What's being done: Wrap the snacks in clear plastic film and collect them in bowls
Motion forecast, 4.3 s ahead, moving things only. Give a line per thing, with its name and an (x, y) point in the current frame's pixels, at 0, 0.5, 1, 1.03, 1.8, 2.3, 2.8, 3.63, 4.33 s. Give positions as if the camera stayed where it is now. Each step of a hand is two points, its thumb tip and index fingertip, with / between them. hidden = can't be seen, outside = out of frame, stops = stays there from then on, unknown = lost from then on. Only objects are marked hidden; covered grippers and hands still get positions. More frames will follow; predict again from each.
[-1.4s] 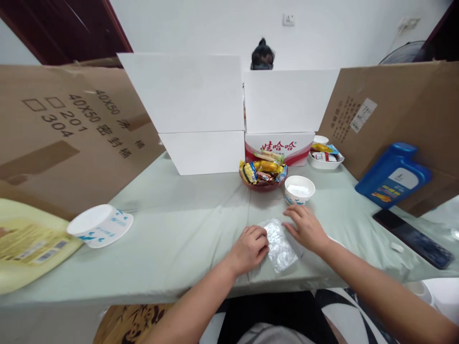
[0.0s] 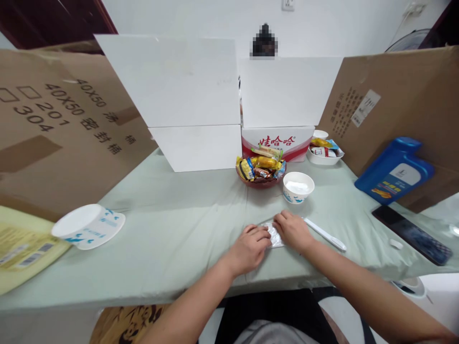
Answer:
white paper bowl with teal print: (298, 187) (298, 187) (297, 184) (297, 184) (325, 173) (319, 161) (319, 145) stops
red bowl of packaged snacks: (260, 170) (260, 170) (260, 170) (260, 170) (260, 170) (260, 170) (272, 182) (326, 169) (328, 167)
left hand: (263, 248)/(274, 248) (261, 238)/(260, 241) (259, 238)/(259, 241) (259, 238)/(259, 241) (258, 237)/(258, 241) (258, 237)/(258, 240) (258, 237)/(258, 241) (258, 239)/(258, 243) (261, 240)/(260, 241)
right hand: (277, 221)/(278, 223) (281, 241)/(274, 245) (282, 199)/(287, 191) (283, 200)/(287, 191) (329, 179)/(327, 173) (306, 169)/(311, 157) (289, 198)/(291, 198) (337, 184)/(339, 186) (301, 187)/(299, 182)

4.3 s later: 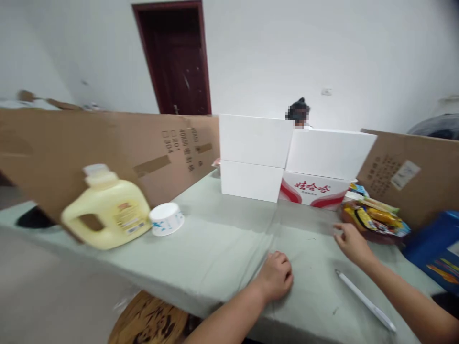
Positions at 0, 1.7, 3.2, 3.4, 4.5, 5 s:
clear plastic bowl: hidden (209, 182) (243, 211) (243, 211) (241, 211) (267, 227)
dark brown wrapped snack: hidden (211, 172) hidden hidden (226, 244) (226, 244)
pink snack packet: hidden (197, 176) (233, 199) (233, 199) (233, 199) (258, 217)
yellow and green snack bundle: hidden (208, 181) (243, 206) (243, 206) (242, 210) (269, 226)
left hand: (291, 276)/(290, 277) (209, 190)/(206, 186) unknown
right hand: (335, 233)/(333, 227) (268, 248)/(267, 252) (274, 251)/(271, 251) (277, 247)/(273, 246) (277, 242)/(274, 245) (277, 227)/(278, 235)

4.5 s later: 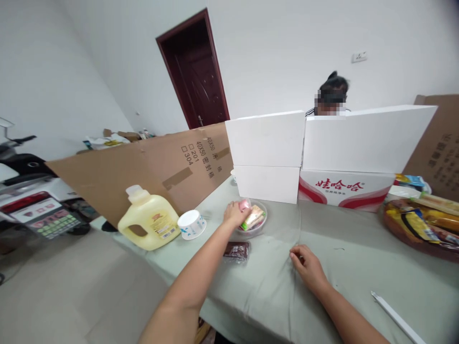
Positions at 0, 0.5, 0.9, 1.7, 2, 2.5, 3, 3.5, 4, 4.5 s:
clear plastic bowl: (252, 219) (277, 238) (279, 238) (282, 241) (285, 243) (299, 220) (317, 209) (311, 222) stops
pink snack packet: (245, 206) (267, 228) (272, 230) (276, 233) (279, 237) (261, 233) (252, 232) (245, 232) stops
yellow and green snack bundle: (253, 218) (281, 238) (284, 240) (288, 244) (293, 246) (278, 229) (268, 225) (260, 222) stops
white paper bowl with teal print: (191, 224) (191, 224) (191, 224) (191, 224) (191, 224) (191, 224) (191, 224) (191, 224) (189, 225) (217, 209)
left hand: (250, 208)/(239, 205) (272, 218)/(265, 226) (279, 226)/(273, 225) (288, 230)/(286, 234) (289, 238)/(289, 237) (269, 225)/(269, 223) unknown
right hand: (293, 254)/(291, 255) (292, 237)/(295, 245) (293, 238)/(295, 250) (299, 246)/(298, 259) (303, 252)/(302, 263) (294, 221)/(297, 225) (331, 212)/(331, 215) (326, 222)/(322, 231) (306, 279)/(311, 289) (311, 301)/(312, 294)

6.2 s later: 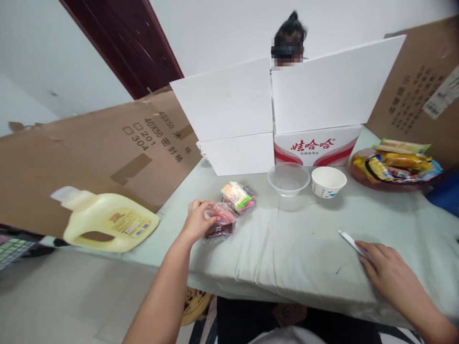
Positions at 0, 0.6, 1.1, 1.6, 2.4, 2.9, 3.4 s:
pink snack packet: (222, 215) (298, 243) (291, 245) (294, 245) (292, 244) (293, 244) (284, 246)
white utility knife: (356, 247) (345, 240) (299, 241) (378, 257) stops
clear plastic film: hidden (303, 238) (293, 236) (300, 240) (312, 244) (300, 265) (296, 267)
left hand: (217, 216)/(215, 207) (280, 242)/(290, 245) (273, 244)/(281, 239) (277, 245)/(279, 240) (280, 264)/(289, 265) (271, 262)/(277, 255) (279, 259)/(270, 232)
right hand: (360, 256)/(355, 244) (353, 251)/(343, 240) (319, 252)/(300, 243) (323, 256)/(323, 233) (341, 251)/(336, 237) (327, 261)/(328, 261) (291, 256)/(284, 235)

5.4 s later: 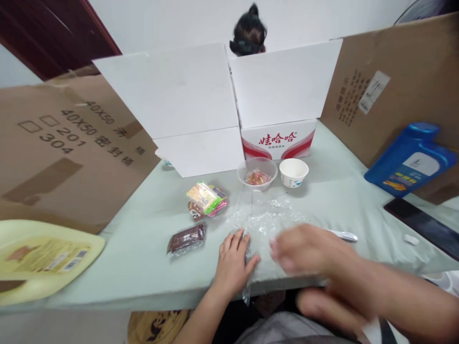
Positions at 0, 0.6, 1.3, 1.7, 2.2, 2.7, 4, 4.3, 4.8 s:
clear plastic film: (268, 235) (267, 241) (262, 231) (269, 226) (261, 225) (267, 251) (268, 243) (277, 245) (280, 241)
left hand: (253, 257)/(250, 238) (244, 294)/(249, 267) (230, 222)/(229, 218) (250, 231)/(250, 220) (260, 252)/(256, 223) (232, 282)/(239, 263) (253, 259)/(252, 241) (279, 266)/(276, 242) (275, 275)/(279, 269)
right hand: (292, 304)/(273, 261) (312, 273)/(302, 270) (291, 211)/(290, 212) (287, 212)/(291, 214) (277, 253)/(270, 225) (308, 278)/(292, 261) (293, 282)/(285, 241) (320, 276)/(307, 274) (288, 237)/(278, 236)

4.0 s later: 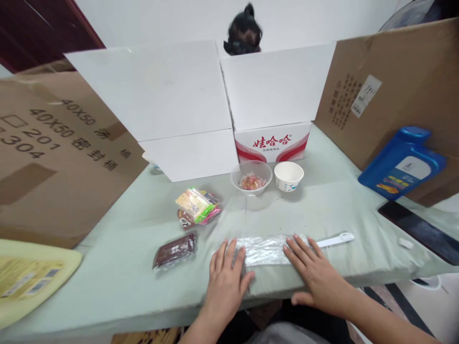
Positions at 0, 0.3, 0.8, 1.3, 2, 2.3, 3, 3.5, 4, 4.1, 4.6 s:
clear plastic film: (264, 251) (273, 253) (276, 251) (270, 243) (263, 239) (266, 238) (274, 252) (271, 238) (271, 238) (265, 233) (285, 165)
left hand: (248, 270)/(247, 250) (275, 277)/(272, 251) (271, 288)/(275, 281) (267, 284)/(275, 271) (260, 254)/(265, 253) (250, 237)/(258, 234) (261, 249)/(267, 250) (253, 245)/(266, 244) (265, 255)/(268, 255) (263, 250)/(266, 252) (256, 240)/(257, 244)
right hand: (290, 293)/(281, 249) (318, 287)/(305, 285) (285, 247)/(274, 246) (260, 225)/(257, 220) (259, 249)/(252, 229) (272, 281)/(261, 252) (281, 279)/(275, 283) (274, 226)/(275, 229) (277, 229)/(268, 224) (272, 243)/(261, 235) (289, 172)/(284, 171)

